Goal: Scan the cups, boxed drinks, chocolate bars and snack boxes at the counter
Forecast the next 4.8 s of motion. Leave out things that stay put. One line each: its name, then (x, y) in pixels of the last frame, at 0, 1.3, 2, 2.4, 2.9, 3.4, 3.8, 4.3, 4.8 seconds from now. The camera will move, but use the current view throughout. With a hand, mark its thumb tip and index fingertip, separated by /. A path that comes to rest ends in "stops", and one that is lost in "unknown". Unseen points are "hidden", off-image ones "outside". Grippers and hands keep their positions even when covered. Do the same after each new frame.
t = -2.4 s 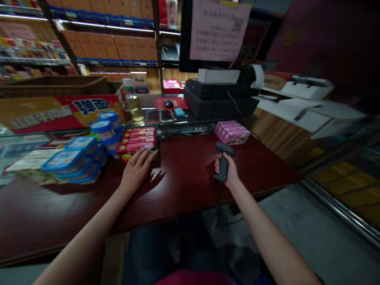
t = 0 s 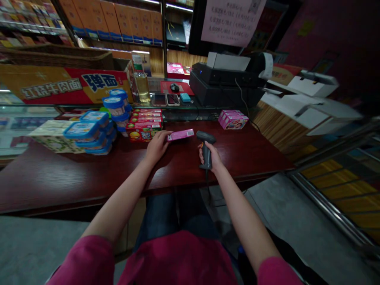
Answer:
dark gray handheld barcode scanner: (206, 149) (205, 146) (246, 146) (249, 145) (249, 145) (214, 145) (212, 144) (213, 145) (195, 145)
pink snack box: (180, 135) (143, 138) stops
pink snack box: (236, 123) (236, 123) (236, 123) (236, 121) (225, 130) (188, 130) (185, 132) (185, 143) (143, 148)
left hand: (168, 141)/(172, 133) (139, 146)/(143, 132) (217, 133)/(221, 119) (231, 124)/(235, 114) (215, 133)/(220, 126) (177, 138)/(182, 130) (173, 137)/(177, 130) (172, 148)/(175, 139) (128, 151)/(124, 140)
right hand: (204, 141)/(200, 146) (204, 140)/(200, 145) (248, 138)/(243, 144) (253, 138)/(246, 142) (252, 138)/(244, 142) (213, 137)/(209, 143) (210, 135)/(206, 142) (211, 136)/(207, 142) (193, 137)/(189, 144)

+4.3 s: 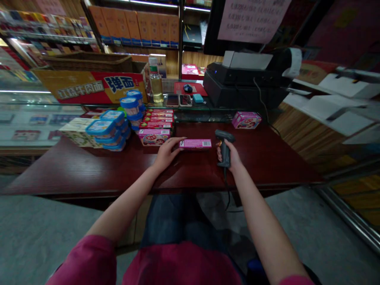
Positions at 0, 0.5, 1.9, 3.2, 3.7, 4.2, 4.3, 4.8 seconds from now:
dark gray handheld barcode scanner: (224, 147) (205, 147) (255, 139) (255, 135) (228, 147) (229, 148) (231, 147) (205, 149)
pink snack box: (195, 144) (153, 146) (152, 140) stops
pink snack box: (248, 122) (248, 122) (248, 122) (201, 134) (199, 135) (200, 134) (202, 138) (166, 161)
left hand: (182, 148)/(185, 139) (139, 148)/(137, 138) (206, 148)/(211, 132) (192, 139)/(192, 133) (186, 140)/(189, 133) (188, 140)/(191, 134) (189, 144)/(192, 136) (150, 166)/(147, 157)
right hand: (223, 138)/(218, 144) (204, 138)/(199, 145) (257, 131)/(251, 134) (256, 128)/(250, 133) (227, 139)/(222, 145) (228, 139)/(223, 145) (229, 138)/(224, 144) (204, 141)/(200, 147)

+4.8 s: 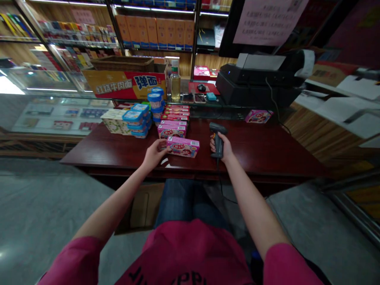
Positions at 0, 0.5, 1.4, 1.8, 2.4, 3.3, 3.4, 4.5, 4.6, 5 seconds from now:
dark gray handheld barcode scanner: (218, 139) (207, 140) (225, 136) (264, 134) (275, 130) (248, 137) (241, 141) (220, 141) (211, 142) (202, 142)
pink snack box: (183, 147) (169, 138) (170, 137) stops
pink snack box: (259, 116) (259, 116) (259, 116) (259, 116) (259, 115) (218, 128) (215, 130) (190, 152) (180, 152) (168, 144)
left hand: (171, 149)/(167, 142) (158, 144)/(155, 137) (180, 146)/(176, 131) (237, 141)/(242, 128) (252, 120)/(248, 113) (205, 135)/(207, 129) (203, 136)/(207, 129) (179, 156)/(175, 147) (169, 156)/(166, 147) (158, 149)/(154, 140)
right hand: (217, 131)/(213, 136) (206, 132)/(202, 138) (225, 129)/(220, 133) (267, 126)/(260, 131) (279, 122)/(272, 126) (248, 130)/(243, 135) (242, 132)/(237, 138) (220, 133)/(215, 139) (211, 132)/(207, 139) (201, 133)/(197, 139)

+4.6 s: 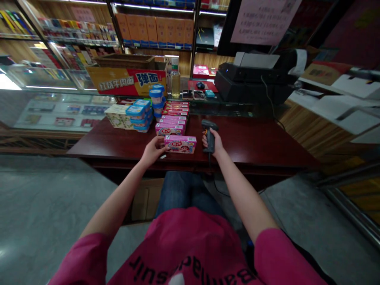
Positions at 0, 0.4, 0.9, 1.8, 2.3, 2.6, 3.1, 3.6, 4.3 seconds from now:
dark gray handheld barcode scanner: (210, 135) (201, 135) (201, 135) (204, 136) (209, 136) (208, 137) (219, 146) (225, 148) (268, 133)
pink snack box: (180, 144) (169, 138) (168, 137) (169, 137) (169, 137) (171, 137) (187, 139) (198, 140) (236, 123)
left hand: (170, 147)/(167, 139) (160, 142)/(156, 134) (162, 141)/(152, 128) (166, 140)/(158, 127) (163, 137)/(151, 126) (164, 141)/(155, 134) (175, 147)/(173, 139) (185, 147)/(187, 139) (226, 129)/(224, 123)
right hand: (209, 125)/(205, 132) (200, 127)/(196, 132) (200, 127)/(197, 133) (203, 127)/(200, 133) (208, 128)/(204, 134) (207, 129)/(203, 135) (218, 137)/(213, 144) (224, 140)/(219, 146) (274, 126)/(267, 129)

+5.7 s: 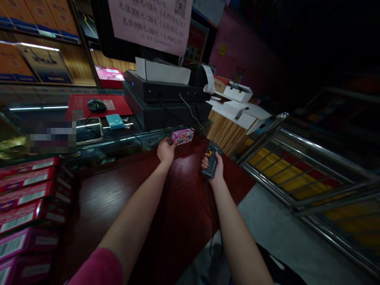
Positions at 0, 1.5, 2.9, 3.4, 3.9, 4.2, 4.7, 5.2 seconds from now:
dark gray handheld barcode scanner: (212, 158) outside (161, 227) (218, 169) (219, 163) (219, 162) (208, 187) outside
pink snack box: (24, 269) (24, 269) (24, 269) (24, 269) (24, 269) (24, 269) (24, 269) outside
pink snack box: hidden outside outside (175, 172) (188, 142) (187, 140) stops
left hand: (176, 141)/(171, 139) outside outside (166, 178)/(158, 171) (183, 147)/(177, 143) (184, 145)/(173, 141) (146, 237)/(150, 218) outside
right hand: (215, 150)/(209, 154) (74, 284)/outside (155, 221)/(148, 229) (220, 159)/(213, 165) (220, 155)/(214, 159) (218, 155)/(214, 157) (204, 185)/(200, 185) outside

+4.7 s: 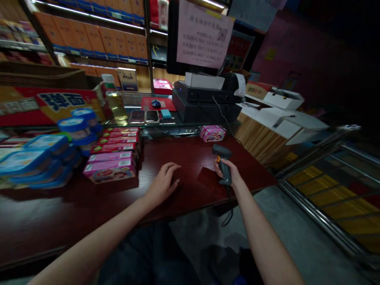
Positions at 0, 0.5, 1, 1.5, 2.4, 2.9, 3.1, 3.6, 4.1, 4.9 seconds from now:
dark gray handheld barcode scanner: (224, 164) (144, 184) (147, 193) (193, 180) (207, 171) (233, 159) (234, 158) (235, 158) (232, 161) (147, 172)
pink snack box: (111, 157) (111, 157) (111, 157) (111, 157) (111, 157) (111, 157) (111, 157) (111, 157) (111, 157) (119, 163)
pink snack box: (110, 170) (114, 171) (124, 170) (169, 159) (173, 160) (213, 144) (219, 139) (217, 137) stops
left hand: (177, 179)/(181, 168) (88, 183)/(75, 172) (107, 188)/(100, 173) (151, 168)/(154, 161) (161, 167)/(161, 157) (204, 149)/(202, 145) (211, 144)/(209, 141) (208, 142)/(205, 138) (198, 163)/(198, 154) (107, 174)/(95, 163)
right hand: (221, 161)/(218, 162) (144, 184)/(138, 179) (143, 195)/(139, 190) (192, 175)/(188, 177) (206, 164)/(202, 168) (236, 151)/(230, 155) (237, 151)/(232, 157) (238, 151)/(232, 156) (233, 154)/(228, 158) (151, 166)/(140, 168)

